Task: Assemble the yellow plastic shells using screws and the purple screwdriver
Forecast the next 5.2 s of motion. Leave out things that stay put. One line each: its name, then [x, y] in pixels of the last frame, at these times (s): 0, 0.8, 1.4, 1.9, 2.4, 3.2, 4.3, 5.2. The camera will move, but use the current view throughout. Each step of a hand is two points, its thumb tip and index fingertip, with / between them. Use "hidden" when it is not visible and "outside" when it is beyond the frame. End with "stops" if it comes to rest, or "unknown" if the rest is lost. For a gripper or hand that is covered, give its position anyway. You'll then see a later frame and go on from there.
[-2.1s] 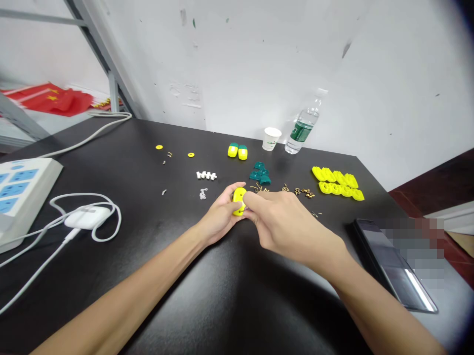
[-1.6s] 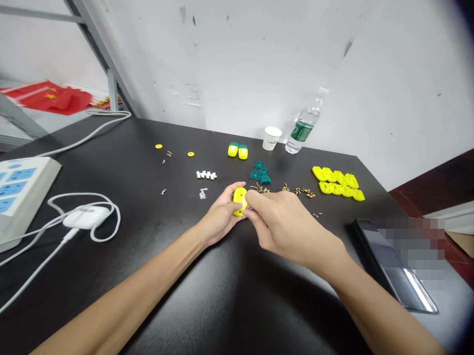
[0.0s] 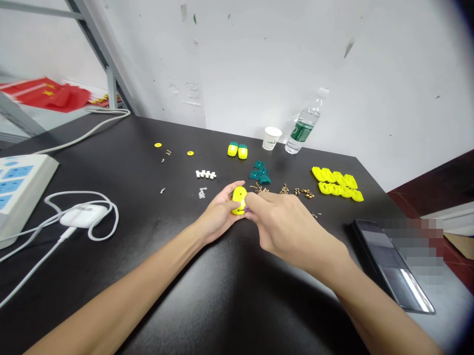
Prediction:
yellow plastic shell assembly: [238, 200] [241, 202] [246, 205] [249, 202] [248, 200] [248, 201] [245, 197] [245, 198]
purple screwdriver: [248, 209] [286, 181] [261, 198] stops
left hand: [245, 205]/[245, 183] [248, 200]/[247, 184] [251, 200]/[249, 183] [250, 201]/[247, 180] [249, 200]/[247, 183] [248, 201]/[247, 187] [238, 195]/[243, 178] [238, 197]/[239, 181]
right hand: [258, 214]/[255, 219] [277, 181]/[282, 186] [249, 218]/[251, 196] [249, 209]/[252, 197] [248, 208]/[250, 197] [248, 208]/[248, 194] [238, 205]/[243, 190] [240, 205]/[240, 191]

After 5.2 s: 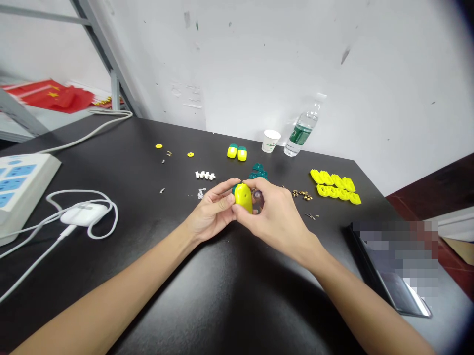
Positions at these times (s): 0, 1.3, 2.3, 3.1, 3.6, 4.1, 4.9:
purple screwdriver: [257, 199] [278, 188] [251, 194] [247, 194] [245, 194] hidden hidden
left hand: [236, 198]/[237, 182] [245, 193]/[250, 190] [245, 195]/[248, 199] [244, 194]/[249, 190] [242, 192]/[247, 190] [243, 193]/[249, 190] [245, 197]/[250, 192]
right hand: [238, 206]/[239, 191] [271, 172]/[276, 186] [252, 199]/[244, 191] [248, 206]/[235, 195] [263, 202]/[241, 194] [251, 203]/[235, 199] [251, 200]/[241, 202]

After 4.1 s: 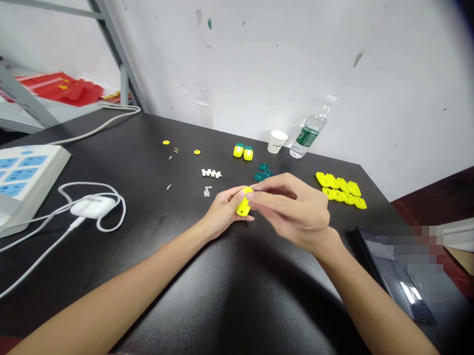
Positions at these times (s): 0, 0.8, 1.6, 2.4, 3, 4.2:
right hand: [262, 203]/[247, 198] [261, 200]/[252, 201] [261, 200]/[252, 204] [267, 199]/[255, 198] [265, 199]/[260, 203] [265, 198]/[260, 204]

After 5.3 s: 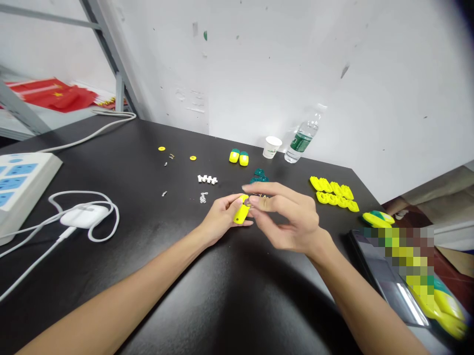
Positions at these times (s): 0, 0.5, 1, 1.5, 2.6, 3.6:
yellow plastic shell assembly: [241, 210] [241, 210] [240, 210] [242, 211] [229, 199] [232, 206]
purple screwdriver: [248, 202] [247, 202] [246, 203] [247, 203] [257, 198] [249, 208]
left hand: [250, 199]/[251, 206] [250, 200]/[251, 210] [250, 202]/[252, 204] [250, 201]/[250, 207] [229, 184]/[236, 183] [230, 185]/[239, 199]
right hand: [258, 210]/[254, 215] [261, 209]/[248, 213] [257, 209]/[252, 216] [265, 206]/[252, 216] [260, 206]/[255, 199] [253, 214]/[257, 219]

